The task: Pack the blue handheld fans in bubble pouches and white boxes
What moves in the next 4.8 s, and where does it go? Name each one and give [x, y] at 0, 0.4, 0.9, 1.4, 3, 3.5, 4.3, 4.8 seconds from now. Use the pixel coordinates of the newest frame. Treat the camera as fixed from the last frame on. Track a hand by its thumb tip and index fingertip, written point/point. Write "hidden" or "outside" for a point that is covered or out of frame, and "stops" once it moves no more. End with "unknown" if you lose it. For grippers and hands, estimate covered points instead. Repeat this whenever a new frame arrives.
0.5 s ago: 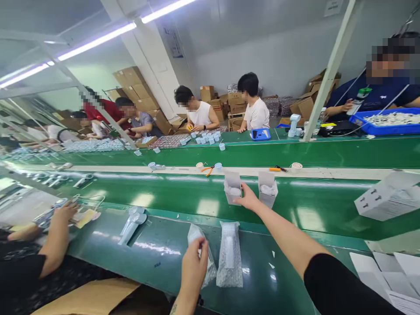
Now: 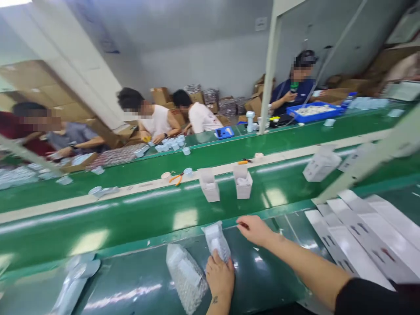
blue fan in bubble pouch: [217, 242] [223, 246] [244, 227] [261, 253] hidden hidden hidden hidden
blue fan in bubble pouch: [186, 277] [186, 277] [186, 277] [186, 277] [186, 277] [217, 264] [265, 244] [290, 250]
white fan box: [329, 243] [352, 250] [286, 232] [275, 261] [175, 196] [197, 197] stops
white fan box: hidden hidden hidden hidden hidden [358, 236] [246, 236] [256, 242]
left hand: [224, 260]/[214, 252] [224, 252]/[217, 245] [237, 253]/[227, 236] [256, 268]/[273, 265] unknown
right hand: [243, 221]/[239, 216] [319, 238]/[320, 227] [280, 241]/[276, 214] [261, 269]/[255, 234] [175, 215]/[184, 197] [365, 227]/[364, 206] [266, 259]/[260, 227] [277, 262]/[277, 233]

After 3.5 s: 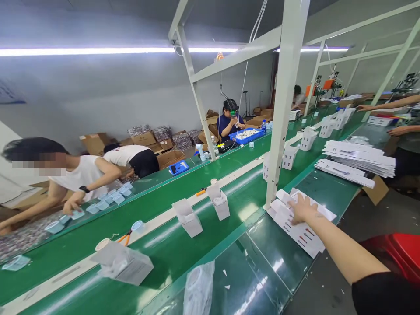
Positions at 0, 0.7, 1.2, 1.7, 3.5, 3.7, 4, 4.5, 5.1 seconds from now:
blue fan in bubble pouch: outside [215, 281] [236, 274] [237, 268] hidden hidden hidden hidden hidden
white fan box: [297, 226] [223, 278] [234, 279] [228, 282] hidden hidden hidden [124, 271] [124, 271]
right hand: [293, 218]/[288, 201] [234, 297]/[221, 261] [244, 293]/[235, 260] [246, 294]/[240, 265] unknown

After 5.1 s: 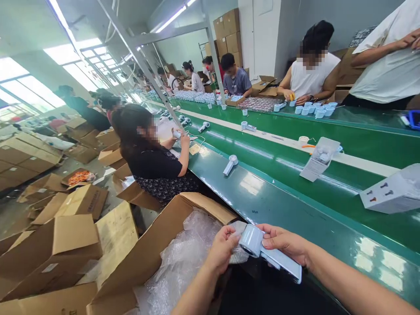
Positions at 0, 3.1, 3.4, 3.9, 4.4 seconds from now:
blue handheld fan: [268, 252] [287, 207] stops
bubble pouch: [236, 242] [287, 208] stops
blue handheld fan: [230, 164] [223, 213] [235, 231] [264, 244] [272, 253]
bubble pouch: hidden [193, 226] [210, 233] [233, 215] [245, 230]
left hand: [243, 237]/[236, 235] [194, 221]/[196, 225] [212, 217]/[214, 223] [244, 233]/[248, 225] [264, 247]/[267, 251]
right hand: [264, 248]/[252, 233] [214, 203]/[214, 201] [230, 225]/[221, 223] [260, 230]/[259, 224] [266, 239]/[269, 241]

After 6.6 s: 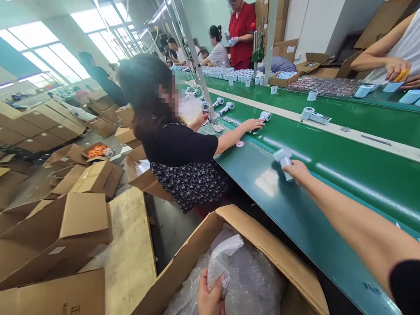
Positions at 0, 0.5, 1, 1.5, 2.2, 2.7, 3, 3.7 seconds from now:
blue handheld fan: [285, 163] outside hidden hidden hidden hidden hidden hidden
bubble pouch: [222, 261] outside hidden hidden hidden hidden hidden hidden
left hand: [219, 275]/[215, 271] outside unknown
right hand: [282, 167]/[282, 166] outside unknown

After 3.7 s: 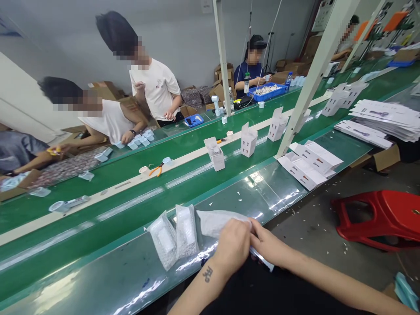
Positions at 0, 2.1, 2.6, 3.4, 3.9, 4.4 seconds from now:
blue handheld fan: [253, 247] hidden hidden [267, 171] [264, 172] [262, 172]
bubble pouch: [223, 224] hidden hidden [267, 171] [264, 172] [262, 172]
white fan box: hidden [304, 154] [287, 166] [258, 186] [256, 185] [257, 182]
right hand: [242, 233]/[244, 218] [306, 149]/[302, 142] unknown

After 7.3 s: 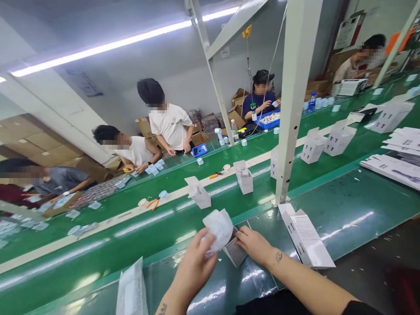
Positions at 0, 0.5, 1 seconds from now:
blue handheld fan: [218, 230] [227, 249] [224, 253]
bubble pouch: [218, 230] [227, 249] [224, 253]
left hand: [212, 250]/[214, 240] [218, 270]/[225, 265] [216, 271]/[220, 275]
right hand: [238, 241]/[233, 237] [246, 250]/[239, 244] [239, 239]/[240, 247]

